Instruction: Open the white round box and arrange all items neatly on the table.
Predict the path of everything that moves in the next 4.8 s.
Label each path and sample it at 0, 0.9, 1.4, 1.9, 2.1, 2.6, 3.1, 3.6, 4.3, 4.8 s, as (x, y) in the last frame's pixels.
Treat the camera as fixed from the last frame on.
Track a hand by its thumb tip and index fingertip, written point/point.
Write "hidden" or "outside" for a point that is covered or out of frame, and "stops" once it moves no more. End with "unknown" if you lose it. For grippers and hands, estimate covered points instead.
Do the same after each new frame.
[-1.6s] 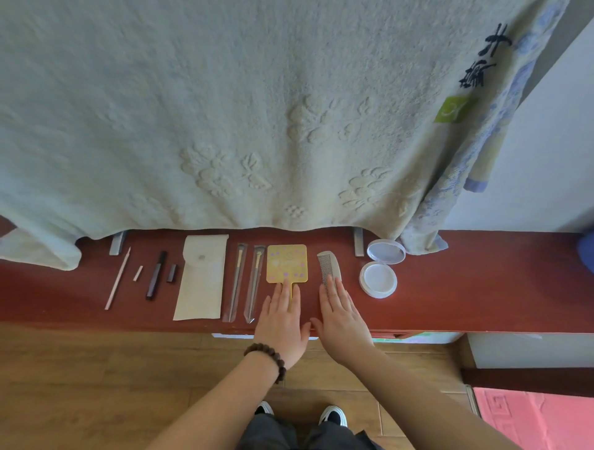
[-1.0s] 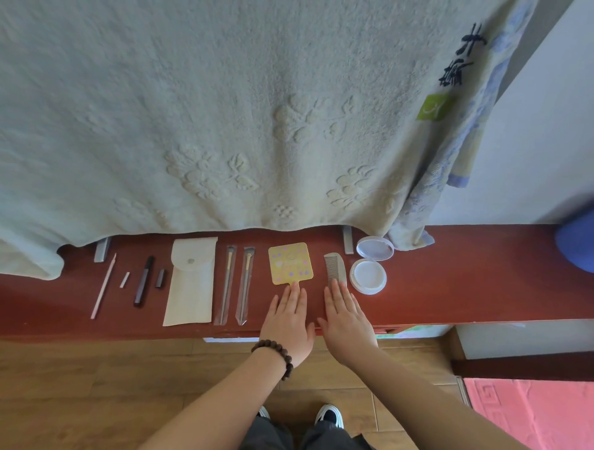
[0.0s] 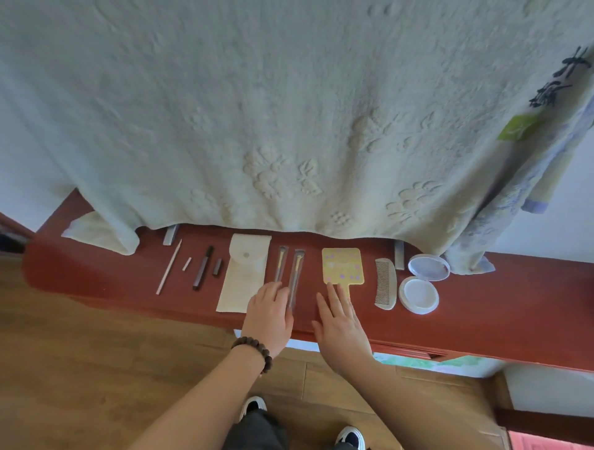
white comb: (386, 284) (386, 284) (386, 284) (386, 284) (386, 284) (386, 284) (386, 280) (375, 279) stops
makeup brush in clear sleeve: (278, 276) (283, 276) (281, 273) (287, 273) (288, 278) stops
makeup brush in clear sleeve: (294, 282) (302, 279) (301, 277) (305, 275) (310, 282) stops
cream snap pouch: (244, 274) (248, 268) (248, 268) (255, 269) stops
left hand: (289, 303)/(289, 286) (275, 306)/(282, 277) (252, 301)/(245, 268) (260, 305)/(256, 271) (260, 304)/(256, 271) (263, 303)/(259, 271) (263, 302)/(259, 270) (264, 303)/(259, 271) (263, 302)/(260, 270) (270, 338)/(277, 310)
right hand: (315, 313)/(320, 285) (282, 304)/(294, 278) (258, 301)/(272, 275) (268, 300)/(284, 271) (310, 296)/(331, 270) (306, 306)/(332, 287) (349, 300)/(380, 286) (338, 299)/(370, 286) (310, 314)/(329, 285) (302, 312)/(307, 282)

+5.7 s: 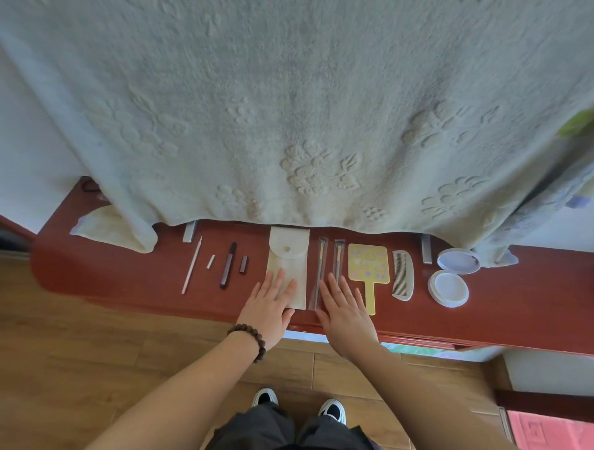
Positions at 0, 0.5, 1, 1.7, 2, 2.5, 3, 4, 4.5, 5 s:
dark cosmetic pencil: (227, 265) (227, 265) (227, 265) (231, 261) (243, 262) stops
short dark pencil cap: (243, 264) (243, 264) (243, 264) (242, 262) (254, 262) stops
thin white cosmetic stick: (192, 265) (192, 265) (190, 257) (200, 258) (210, 258) stops
small white cap: (211, 262) (211, 262) (209, 259) (211, 261) (218, 256) (229, 246) (226, 251) (221, 260) stops
left hand: (291, 303)/(294, 274) (281, 303)/(282, 272) (205, 280)/(201, 251) (210, 284)/(207, 256) (220, 284)/(217, 257) (215, 282)/(211, 256) (209, 284)/(208, 256) (219, 283)/(222, 255) stops
right hand: (319, 307)/(322, 276) (298, 304)/(301, 273) (206, 284)/(220, 260) (212, 280)/(228, 256) (225, 279)/(241, 255) (215, 270)/(229, 243) (210, 270)/(225, 250) (224, 280)/(234, 254) (238, 279)/(253, 257) (227, 280)/(238, 254)

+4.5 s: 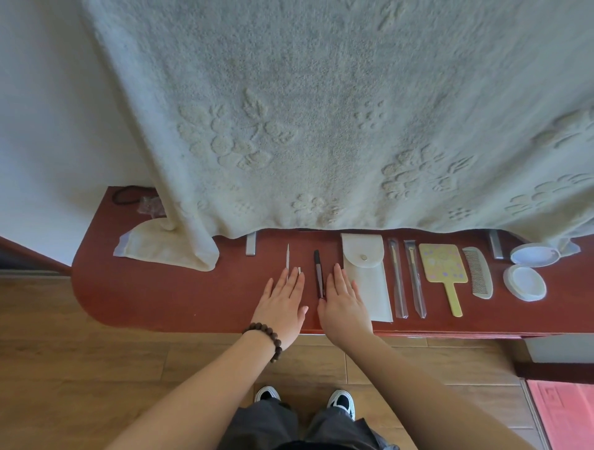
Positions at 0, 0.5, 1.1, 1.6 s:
right hand: (322, 293)/(331, 267) (313, 295)/(317, 266) (312, 291)/(318, 263) (321, 291)/(329, 265)

